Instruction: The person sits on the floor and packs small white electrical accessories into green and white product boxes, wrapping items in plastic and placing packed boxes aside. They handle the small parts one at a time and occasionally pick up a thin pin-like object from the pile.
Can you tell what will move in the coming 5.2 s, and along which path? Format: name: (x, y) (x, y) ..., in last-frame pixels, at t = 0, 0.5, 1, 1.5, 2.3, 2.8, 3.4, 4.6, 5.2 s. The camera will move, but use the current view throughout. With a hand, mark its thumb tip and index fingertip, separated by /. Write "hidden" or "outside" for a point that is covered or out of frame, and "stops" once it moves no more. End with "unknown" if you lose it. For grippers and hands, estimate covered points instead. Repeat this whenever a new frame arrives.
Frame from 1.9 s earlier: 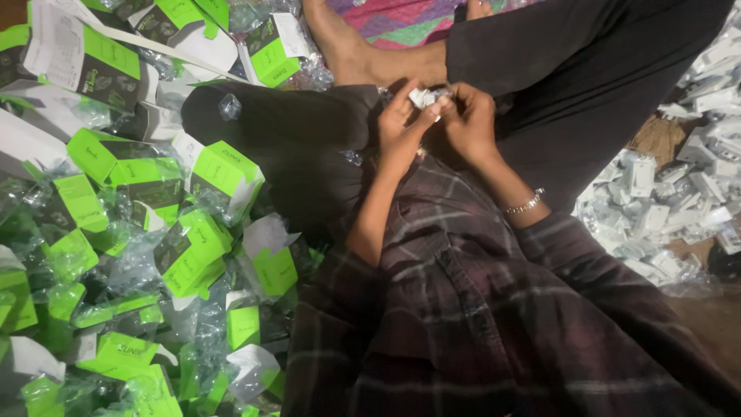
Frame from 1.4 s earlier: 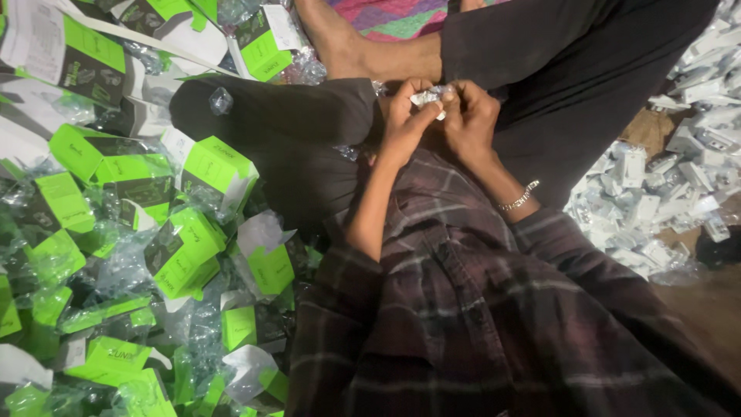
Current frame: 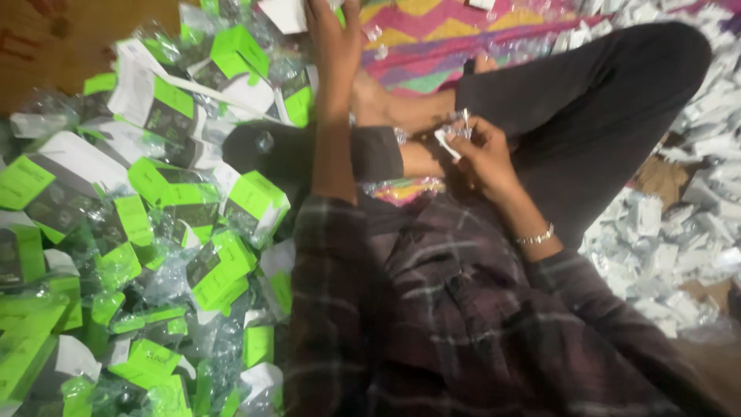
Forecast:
small white switch module: (449, 140) (435, 149) (429, 181) hidden hidden hidden hidden hidden hidden
thin screwdriver with amber handle: hidden hidden hidden hidden hidden hidden (475, 164) hidden (437, 174)
clear plastic wrapper: (462, 123) (443, 144) (393, 135) hidden hidden hidden hidden hidden hidden
left hand: outside (440, 149)/(440, 141) (391, 129)/(400, 132) (264, 153)/(254, 142) (429, 147)/(425, 148) (456, 148)/(467, 137) (415, 184)/(411, 183) (417, 179)/(420, 162) (426, 183)/(423, 168)
right hand: (450, 135)/(454, 133) (428, 159)/(446, 107) (437, 192)/(433, 181) (650, 143)/(680, 125) (586, 210)/(586, 196) (616, 185)/(620, 150) (471, 175)/(472, 159) (449, 188)/(443, 170) (435, 189)/(434, 184)

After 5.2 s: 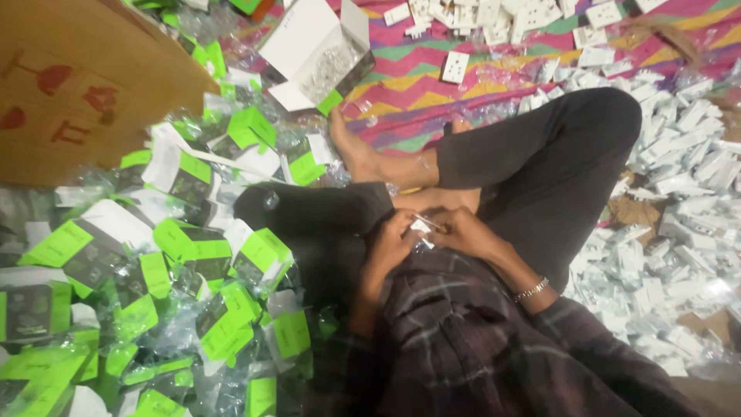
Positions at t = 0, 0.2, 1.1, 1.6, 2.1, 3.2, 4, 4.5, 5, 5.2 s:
small white switch module: (420, 228) (422, 233) (423, 208) (423, 209) (428, 214) (428, 209) (417, 206) (428, 210) stops
thin screwdriver with amber handle: (431, 224) (429, 226) hidden hidden (469, 189) hidden hidden hidden hidden hidden
clear plastic wrapper: hidden hidden hidden hidden (445, 202) hidden (429, 197) (423, 206) (417, 214) (419, 213)
left hand: (422, 233)/(418, 219) (421, 233)/(419, 219) (428, 210)/(425, 205) (420, 209)/(415, 200) (417, 211)/(422, 202) (421, 208)/(424, 191) (425, 217)/(419, 190) (427, 216)/(427, 203) (419, 218)/(420, 212) (420, 217)/(422, 211)
right hand: (431, 237)/(429, 232) (431, 237)/(432, 239) (436, 209)/(436, 202) (433, 209)/(436, 203) (454, 186)/(455, 195) (431, 215)/(433, 194) (442, 207)/(434, 192) (433, 209)/(429, 200) (428, 213)/(424, 203) (431, 208)/(420, 193)

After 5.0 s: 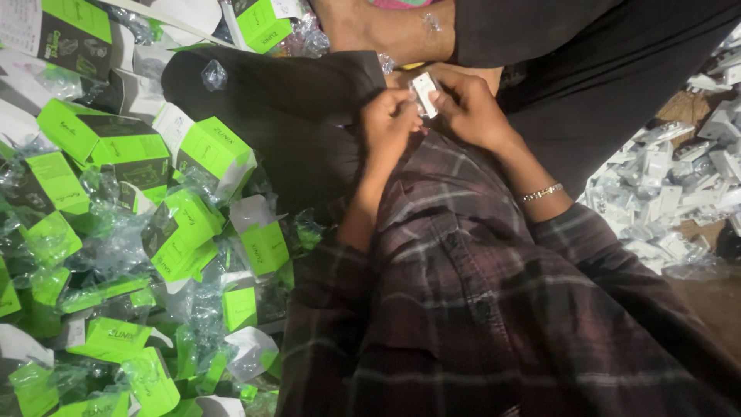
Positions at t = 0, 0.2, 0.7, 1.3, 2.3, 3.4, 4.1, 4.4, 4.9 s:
small white switch module: hidden hidden hidden hidden hidden hidden hidden (555, 96) (414, 97)
thin screwdriver with amber handle: hidden hidden (455, 109) (439, 102) (518, 55) hidden hidden hidden hidden
clear plastic wrapper: (411, 97) (415, 96) (428, 109) (422, 120) hidden hidden hidden hidden hidden
left hand: (413, 102)/(415, 94) (414, 101)/(417, 93) (427, 103)/(427, 81) (406, 94)/(407, 84) (379, 79)/(384, 75) (391, 79)/(399, 79) (220, 112)/(192, 94) (419, 95)/(432, 78) (399, 69)/(413, 66)
right hand: (427, 96)/(423, 83) (431, 91)/(419, 69) (442, 75)/(423, 83) (422, 99)/(406, 90) outside (394, 79)/(392, 73) (627, 68)/(663, 40) (562, 103)/(577, 71) (438, 111)/(427, 97)

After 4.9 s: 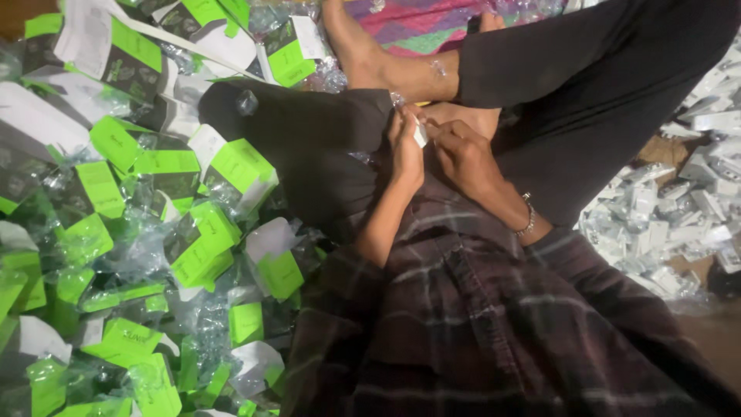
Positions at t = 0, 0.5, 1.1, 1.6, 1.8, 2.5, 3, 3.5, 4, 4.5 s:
small white switch module: (419, 133) (418, 131) (422, 136) (430, 139) (429, 135) (440, 139) (427, 130) (430, 133) (417, 126) hidden
thin screwdriver with amber handle: hidden hidden (435, 137) (439, 126) (450, 115) (478, 100) hidden hidden hidden hidden
clear plastic wrapper: hidden hidden hidden hidden hidden (457, 116) (442, 122) (460, 112) (431, 144) (441, 126)
left hand: (407, 108)/(419, 106) (400, 107)/(423, 117) (408, 115)/(428, 113) (421, 121)/(435, 117) (419, 123)/(426, 113) (443, 137)/(436, 115) (439, 134)/(429, 117) (436, 136)/(431, 126) (418, 121)/(414, 104) (430, 119)/(429, 107)
right hand: (441, 146)/(432, 133) (436, 150)/(427, 137) (429, 145)/(428, 129) (437, 135)/(444, 135) (446, 123)/(445, 118) (466, 106)/(463, 104) (443, 119)/(438, 120) (464, 100)/(460, 120) (432, 127)/(425, 120) (456, 143)/(453, 138)

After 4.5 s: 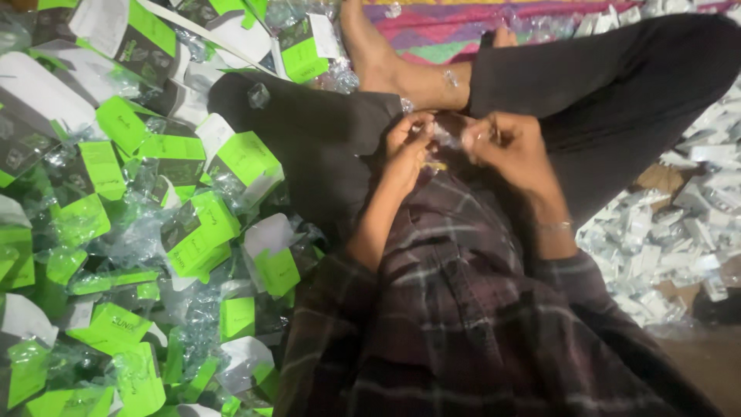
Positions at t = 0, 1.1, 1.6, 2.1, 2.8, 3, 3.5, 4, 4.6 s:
small white switch module: hidden (443, 194) (432, 163) (421, 140) (425, 116) (427, 117) (422, 121) (423, 120) (438, 127)
thin screwdriver with amber handle: hidden hidden (458, 75) (456, 92) (454, 113) (454, 118) (441, 123) (444, 133) (447, 145)
left hand: (435, 127)/(435, 115) (461, 151)/(472, 145) (424, 119)/(429, 117) (379, 109)/(388, 97) (423, 121)/(425, 103) (429, 125)/(429, 106) (424, 123)/(424, 110) (418, 120)/(419, 108) (428, 134)/(435, 123)
right hand: (460, 153)/(458, 148) (500, 177)/(501, 177) (433, 84)/(431, 81) (429, 142)/(422, 136) (437, 126)/(438, 121) (440, 124)/(438, 123) (433, 128)/(435, 116) (432, 123)/(437, 116) (450, 104)/(444, 112)

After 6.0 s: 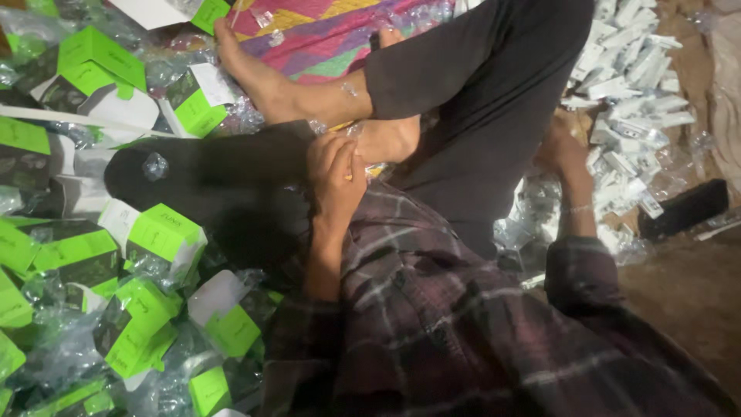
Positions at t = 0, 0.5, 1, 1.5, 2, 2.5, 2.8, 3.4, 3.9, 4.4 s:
small white switch module: hidden hidden (344, 155) (329, 139) (349, 147) (331, 151) (336, 149) (327, 145) (342, 156) (345, 151)
small white switch module: hidden (551, 128) (420, 139) (354, 126) stops
left hand: (357, 153)/(356, 141) (347, 158)/(348, 144) (341, 145)/(355, 125) (308, 136)/(334, 129) (327, 136)/(351, 128) (307, 144)/(330, 133) (310, 142)/(333, 133) (300, 141)/(323, 130) (318, 145)/(341, 138) (329, 142)/(348, 136)
right hand: (533, 140)/(551, 110) (539, 132)/(550, 119) (428, 151)/(428, 127) (390, 139)/(377, 117) (365, 154)/(352, 142) (364, 179)/(346, 160) (360, 161)/(356, 156) (361, 174)/(351, 165) (348, 162)/(351, 150) (354, 155)/(359, 148)

